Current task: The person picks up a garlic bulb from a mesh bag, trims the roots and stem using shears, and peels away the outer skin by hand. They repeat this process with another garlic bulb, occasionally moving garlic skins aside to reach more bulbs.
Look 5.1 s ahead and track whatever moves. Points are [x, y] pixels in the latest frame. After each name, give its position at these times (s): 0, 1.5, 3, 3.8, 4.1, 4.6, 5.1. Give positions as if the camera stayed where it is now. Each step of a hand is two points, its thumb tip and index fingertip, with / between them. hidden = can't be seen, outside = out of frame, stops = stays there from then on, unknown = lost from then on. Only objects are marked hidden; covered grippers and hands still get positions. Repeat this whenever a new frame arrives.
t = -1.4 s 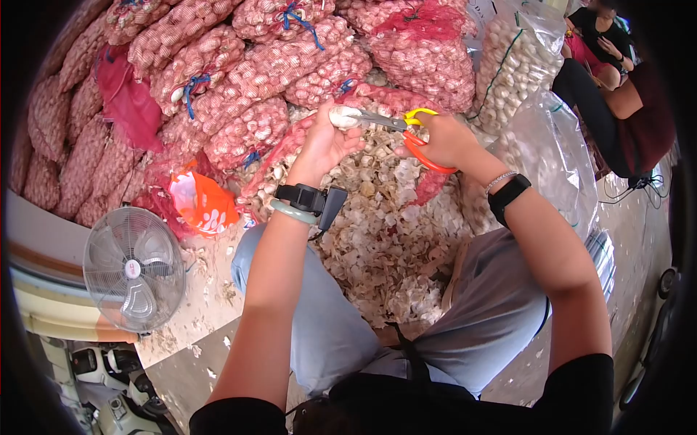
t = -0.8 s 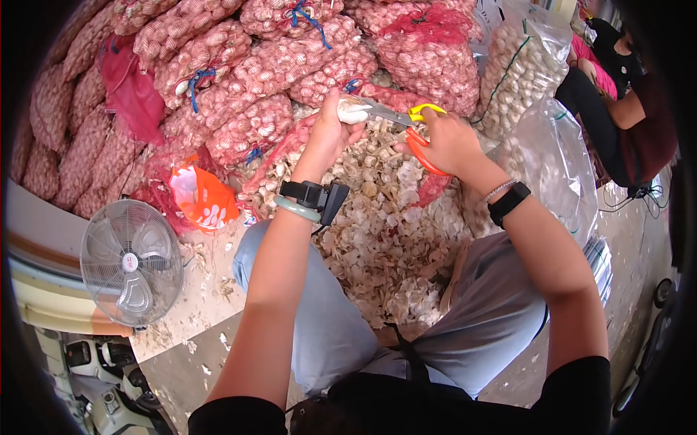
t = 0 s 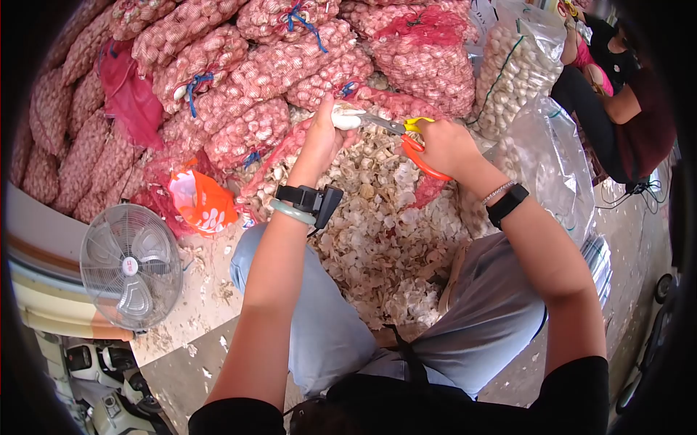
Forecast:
shears with orange and yellow handles: [404, 129] [401, 127] [402, 129] [400, 128] [420, 107] [405, 117] [407, 119]
white garlic bulb: [345, 119] [342, 105] [341, 107] [337, 104] [341, 100] [335, 116] [344, 121]
left hand: [326, 94]/[355, 111] [323, 93]/[342, 95] [358, 118]/[347, 93] [352, 113]/[342, 97] [343, 106]/[349, 94] [317, 98]/[354, 105] [327, 95]/[358, 114]
right hand: [400, 152]/[427, 134] [387, 148]/[417, 134] [388, 156]/[425, 136] [396, 148]/[422, 135] [404, 130]/[430, 113] [403, 142]/[417, 104] [405, 141]/[422, 111]

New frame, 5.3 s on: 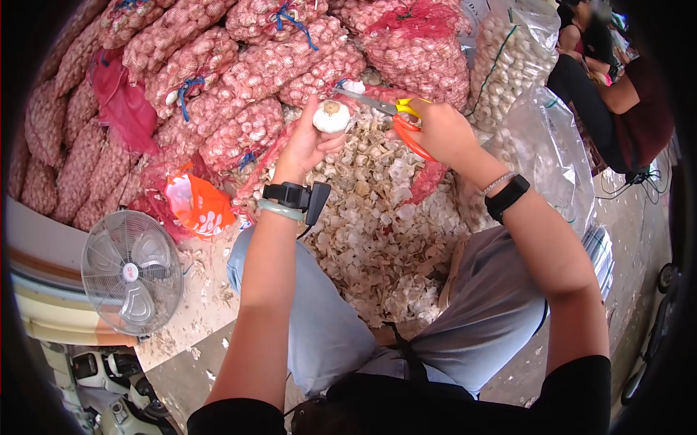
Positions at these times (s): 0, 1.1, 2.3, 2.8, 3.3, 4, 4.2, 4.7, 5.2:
shears with orange and yellow handles: [396, 111] [417, 100] [431, 157] [433, 188] [437, 184] [425, 211] [413, 220] [402, 226] [402, 218]
left hand: [310, 92]/[344, 118] [329, 98]/[352, 111] [555, 121]/[558, 106] [380, 134]/[389, 111] [264, 266]/[261, 256] [287, 242]/[283, 238] [287, 238]/[286, 233] [273, 232]/[269, 227] [275, 199]/[277, 184]
right hand: [393, 135]/[410, 108] [412, 112]/[429, 111] [405, 167]/[409, 172] [428, 201]/[431, 183] [433, 199]/[458, 183] [443, 217]/[452, 210] [427, 227]/[445, 217] [409, 233]/[433, 219] [407, 229]/[430, 216]

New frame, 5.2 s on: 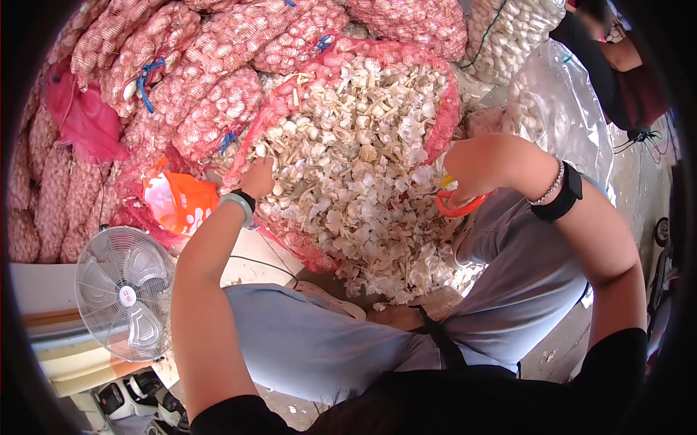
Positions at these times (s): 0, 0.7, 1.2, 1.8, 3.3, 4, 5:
shears with orange and yellow handles: [448, 192] [457, 189] [480, 199] [481, 205] [419, 121] [417, 103] [419, 129]
white garlic bulb: hidden hidden hidden hidden [320, 103] [322, 114] [341, 130]
left hand: [269, 181]/[269, 163] [308, 142]/[317, 133] [316, 135]/[319, 129] [311, 132]/[309, 135] [301, 93]/[322, 94] [298, 100]/[330, 104] [327, 135]/[336, 111]
right hand: [457, 207]/[479, 188] [470, 202]/[482, 185] [496, 222]/[507, 204] [491, 234]/[504, 209] [419, 181]/[445, 114] [407, 142]/[442, 120] [416, 151]/[440, 133]

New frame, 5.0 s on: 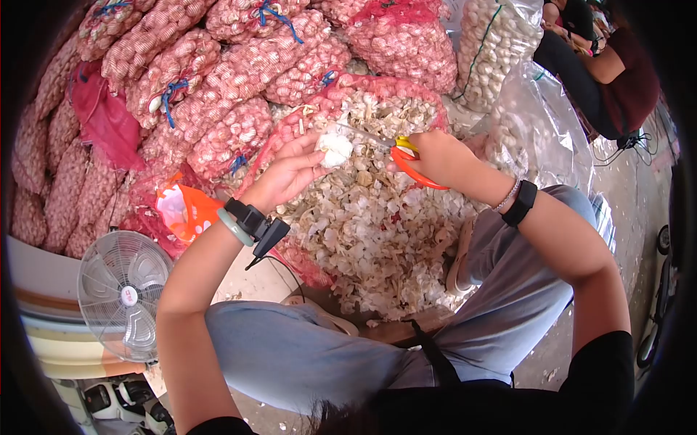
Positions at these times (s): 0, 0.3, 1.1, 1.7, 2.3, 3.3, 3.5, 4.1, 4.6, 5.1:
shears with orange and yellow handles: [396, 146] [397, 129] [404, 118] [406, 113] [394, 125] [407, 120] [408, 117] [409, 122] [411, 123] [424, 117]
white garlic bulb: [333, 148] [337, 150] [375, 156] [383, 144] [377, 159] [383, 160] [385, 158] [385, 167] [390, 168] [391, 156]
left hand: [321, 151]/[330, 133] [330, 150]/[340, 128] [376, 136]/[377, 138] [339, 138]/[336, 136] [375, 145]/[381, 144] [378, 161]/[385, 144] [377, 157]/[387, 137] [379, 172]/[382, 162] [368, 176]/[376, 173] [364, 161]/[367, 158]
right hand: [394, 164]/[416, 150] [387, 157]/[413, 147] [380, 160]/[386, 142] [386, 155]/[393, 126] [380, 173]/[389, 146] [387, 161]/[396, 145] [387, 155]/[391, 140] [389, 160]/[395, 147] [390, 164]/[398, 150] [399, 144]/[402, 139]

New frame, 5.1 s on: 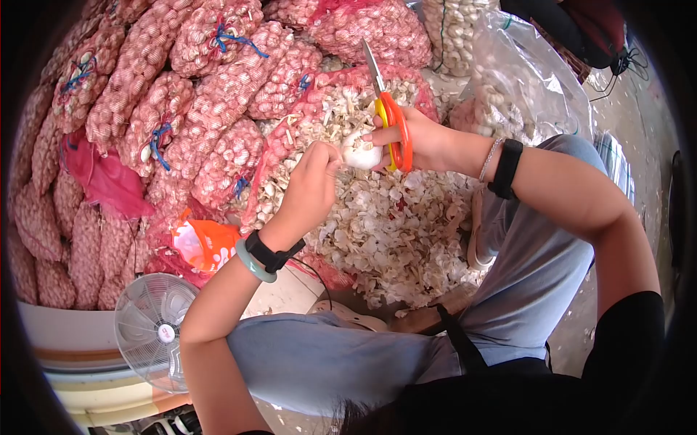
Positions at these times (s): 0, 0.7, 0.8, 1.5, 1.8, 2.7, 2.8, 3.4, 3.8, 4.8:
shears with orange and yellow handles: [384, 101] [380, 99] [380, 97] [370, 105] [367, 113] [366, 118] [368, 116] [370, 124] [365, 136] [363, 137]
white garlic bulb: [362, 150] [356, 151] [354, 150] [355, 160] [358, 171] [359, 172] [357, 169] [350, 170] [347, 177] [351, 165]
left hand: [334, 163]/[335, 160] [341, 150]/[346, 157] [331, 144]/[345, 153] [342, 155]/[346, 169] [339, 158]/[347, 176] [354, 169]/[361, 153] [348, 166]/[355, 153] [329, 152]/[342, 157] [326, 155]/[343, 163] [334, 151]/[356, 151]
right hand: [365, 136]/[370, 129] [362, 143]/[366, 129] [360, 143]/[366, 127] [359, 158]/[364, 136] [361, 167]/[368, 146] [361, 173]/[360, 142] [358, 171]/[358, 141] [356, 177]/[368, 153] [353, 182]/[365, 162] [360, 174]/[373, 140]

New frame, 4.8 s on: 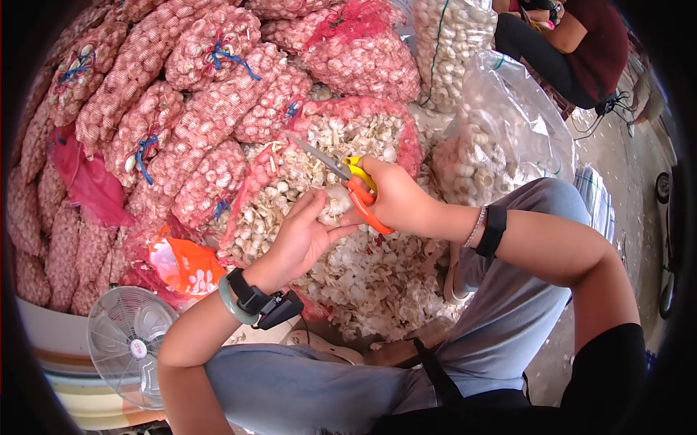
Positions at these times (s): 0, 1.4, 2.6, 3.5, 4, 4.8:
shears with orange and yellow handles: [348, 177] [343, 192] [367, 143] [286, 150] [285, 191] [344, 213]
white garlic bulb: [334, 204] [343, 221] [332, 205] [296, 192] [301, 232] [336, 257]
left hand: [319, 189]/[340, 190] [333, 205]/[344, 204] [325, 208]/[333, 195] [297, 194]/[294, 185] [303, 234]/[301, 224] [340, 265]/[331, 261]
right hand: [343, 214]/[358, 181] [347, 202]/[351, 184] [355, 184]/[365, 167] [308, 172]/[315, 158] [311, 208]/[306, 194] [345, 237]/[357, 224]

